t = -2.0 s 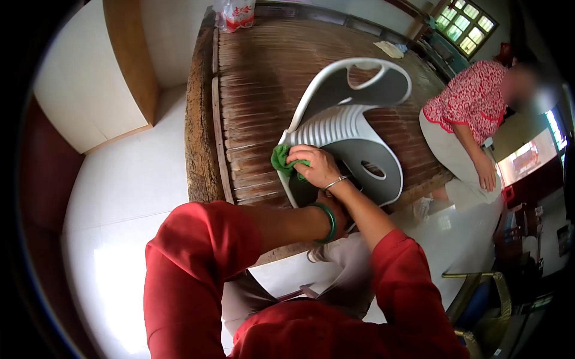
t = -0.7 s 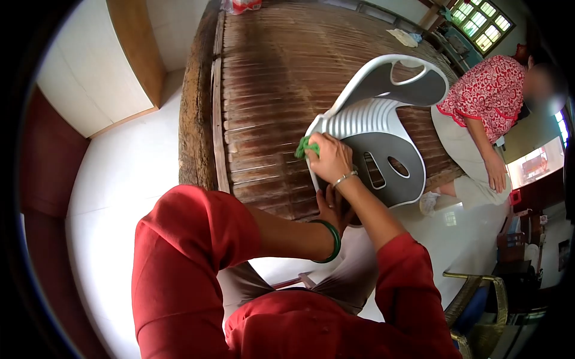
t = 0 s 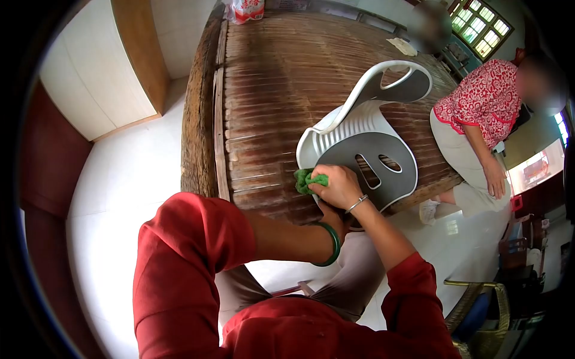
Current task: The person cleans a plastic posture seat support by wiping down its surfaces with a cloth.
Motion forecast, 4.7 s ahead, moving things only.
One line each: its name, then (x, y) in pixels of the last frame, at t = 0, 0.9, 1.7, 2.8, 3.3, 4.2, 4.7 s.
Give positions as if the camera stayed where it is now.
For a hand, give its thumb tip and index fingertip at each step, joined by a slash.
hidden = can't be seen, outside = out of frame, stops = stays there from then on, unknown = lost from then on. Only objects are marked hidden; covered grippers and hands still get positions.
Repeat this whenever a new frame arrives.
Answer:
grey and white plastic seat support: (361, 132) (388, 130) (375, 129) (368, 133) (373, 141) (361, 148) (351, 141)
green cloth: (308, 180) (315, 157) (313, 163) (307, 182) (315, 200) (311, 183) (282, 167)
left hand: (335, 235)/(346, 213) (335, 193)/(313, 175) (335, 136)/(332, 127) (328, 134)/(325, 130) (339, 141)/(332, 137) (329, 137)/(326, 134) (323, 129)/(320, 125)
right hand: (312, 186)/(315, 179) (306, 160)/(313, 151) (302, 157)/(320, 138) (303, 163)/(310, 156) (307, 185)/(315, 178) (308, 168)/(314, 162) (287, 170)/(286, 162)

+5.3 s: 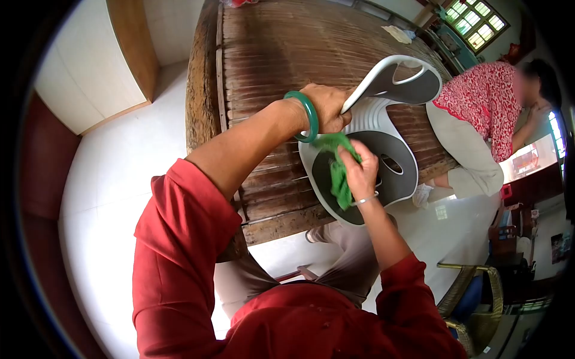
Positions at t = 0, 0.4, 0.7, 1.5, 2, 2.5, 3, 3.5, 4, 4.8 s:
grey and white plastic seat support: (369, 129) (363, 130) (367, 133) (360, 132) (369, 134) (365, 127) (375, 126) (369, 131) (375, 135) (377, 137)
green cloth: (339, 166) (315, 157) (324, 188) (317, 178) (348, 182) (321, 173) (332, 173) (324, 177) (317, 176) (313, 181)
left hand: (343, 115)/(338, 112) (342, 117)/(338, 113) (343, 118)/(341, 112) (343, 114)/(338, 111) (346, 120)/(341, 116) (349, 120)/(355, 96) (349, 128)/(368, 97) (348, 122)/(347, 109) (348, 119)/(343, 114) (342, 120)/(339, 115)
right hand: (337, 152)/(337, 146) (314, 153)/(313, 140) (329, 186)/(323, 178) (325, 184)/(319, 171) (347, 177)/(348, 165) (320, 175)/(322, 164) (323, 144)/(332, 138) (320, 178)/(320, 168) (317, 181)/(316, 171) (316, 185)/(316, 173)

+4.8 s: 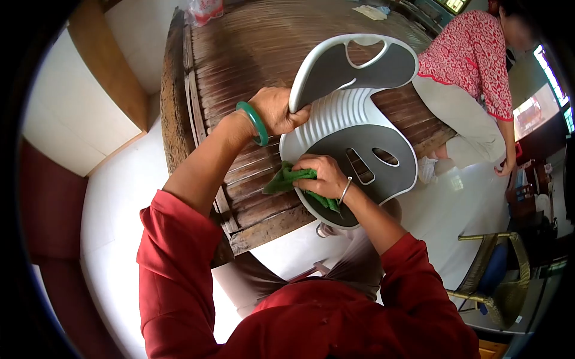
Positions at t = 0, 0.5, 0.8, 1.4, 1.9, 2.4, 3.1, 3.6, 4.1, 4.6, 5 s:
green cloth: (294, 179) (318, 120) (298, 120) (292, 148) (315, 119) (311, 122) (314, 147) (306, 131) (305, 126) (308, 148) (302, 134)
left hand: (304, 113)/(302, 109) (309, 101)/(312, 96) (315, 91)/(314, 89) (305, 89)/(303, 80) (314, 90)/(309, 81) (311, 89)/(306, 80) (309, 88)/(304, 83) (314, 90)/(306, 89) (315, 86)/(307, 93) (311, 92)/(299, 92) (314, 95)/(299, 97)
right hand: (297, 182)/(296, 171) (314, 120)/(329, 106) (301, 124)/(308, 110) (298, 146)/(303, 142) (314, 124)/(325, 107) (314, 128)/(320, 106) (322, 140)/(323, 137) (312, 134)/(324, 110) (306, 128)/(318, 103) (310, 142)/(312, 127) (304, 136)/(312, 110)

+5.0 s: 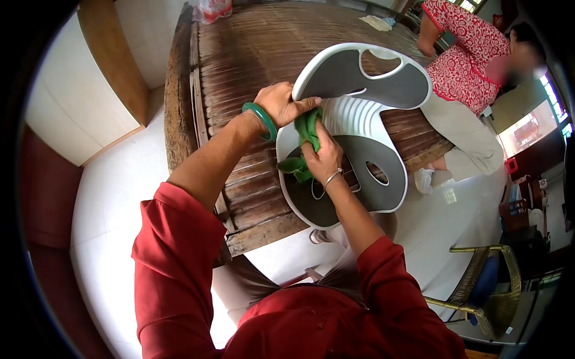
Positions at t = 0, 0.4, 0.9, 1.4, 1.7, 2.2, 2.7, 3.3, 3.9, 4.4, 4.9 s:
grey and white plastic seat support: (347, 127) (345, 126) (343, 125) (352, 129) (350, 124) (354, 128) (357, 124) (357, 123) (363, 124) (372, 121) (375, 123)
green cloth: (305, 139) (302, 136) (299, 150) (320, 139) (315, 128) (318, 154) (321, 125) (320, 144) (334, 122) (327, 128) (328, 149)
left hand: (321, 101)/(305, 102) (320, 100)/(310, 101) (314, 105)/(307, 101) (313, 107)/(309, 102) (307, 107)/(307, 99) (311, 105)/(308, 100) (311, 103)/(310, 101) (313, 106)/(311, 100) (309, 106)/(311, 103) (319, 101)/(316, 99) (324, 107)/(317, 105)
right hand: (306, 141)/(316, 116) (301, 135)/(315, 109) (301, 150)/(311, 131) (324, 141)/(332, 121) (316, 130)/(331, 104) (323, 152)/(329, 136) (321, 133)/(336, 107) (324, 148)/(333, 127) (332, 129)/(347, 106) (330, 138)/(339, 112) (334, 151)/(336, 131)

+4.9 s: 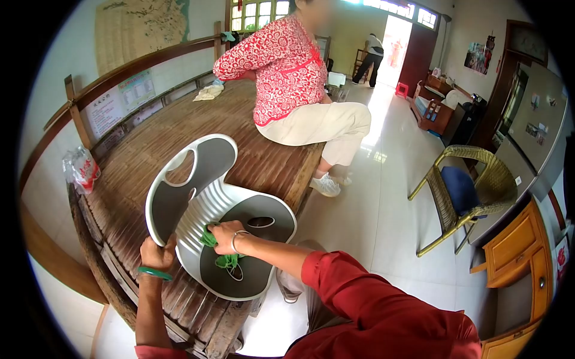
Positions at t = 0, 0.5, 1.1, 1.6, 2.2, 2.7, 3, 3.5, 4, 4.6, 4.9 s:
grey and white plastic seat support: (216, 211) (208, 219) (210, 225) (207, 224) (207, 225) (202, 226) (204, 227) (210, 232) stops
green cloth: (216, 246) (221, 246) (213, 229) (212, 232) (224, 233) (210, 223) (221, 234) (231, 236) (218, 225) (241, 240) (226, 212)
right hand: (220, 245)/(211, 228) (216, 245)/(213, 233) (219, 235)/(212, 208) (217, 234)/(208, 211) (223, 230)/(220, 213) (215, 228)/(207, 202) (222, 233)/(217, 217) (231, 232)/(227, 219) (223, 228)/(216, 203) (242, 236)/(235, 224) (232, 213)/(226, 192)

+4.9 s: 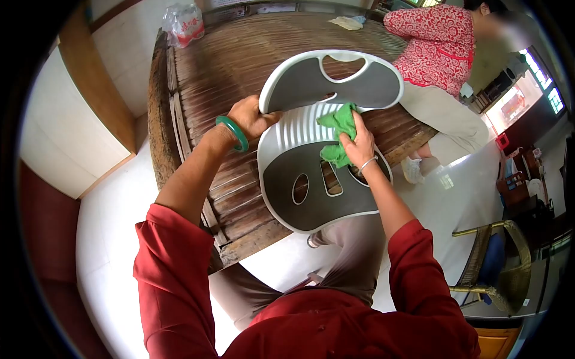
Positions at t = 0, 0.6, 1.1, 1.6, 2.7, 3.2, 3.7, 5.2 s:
grey and white plastic seat support: (324, 134) (320, 132) (322, 131) (330, 132) (332, 125) (332, 128) (331, 128) (320, 128)
green cloth: (339, 129) (339, 157) (312, 135) (324, 159) (326, 125) (327, 140) (342, 126) (332, 139)
right hand: (343, 133)/(350, 111) (342, 152)/(338, 148) (315, 139)/(315, 120) (329, 154)/(326, 147) (325, 140)/(336, 112) (331, 146)/(333, 128) (342, 135)/(354, 114) (337, 138)/(338, 125)

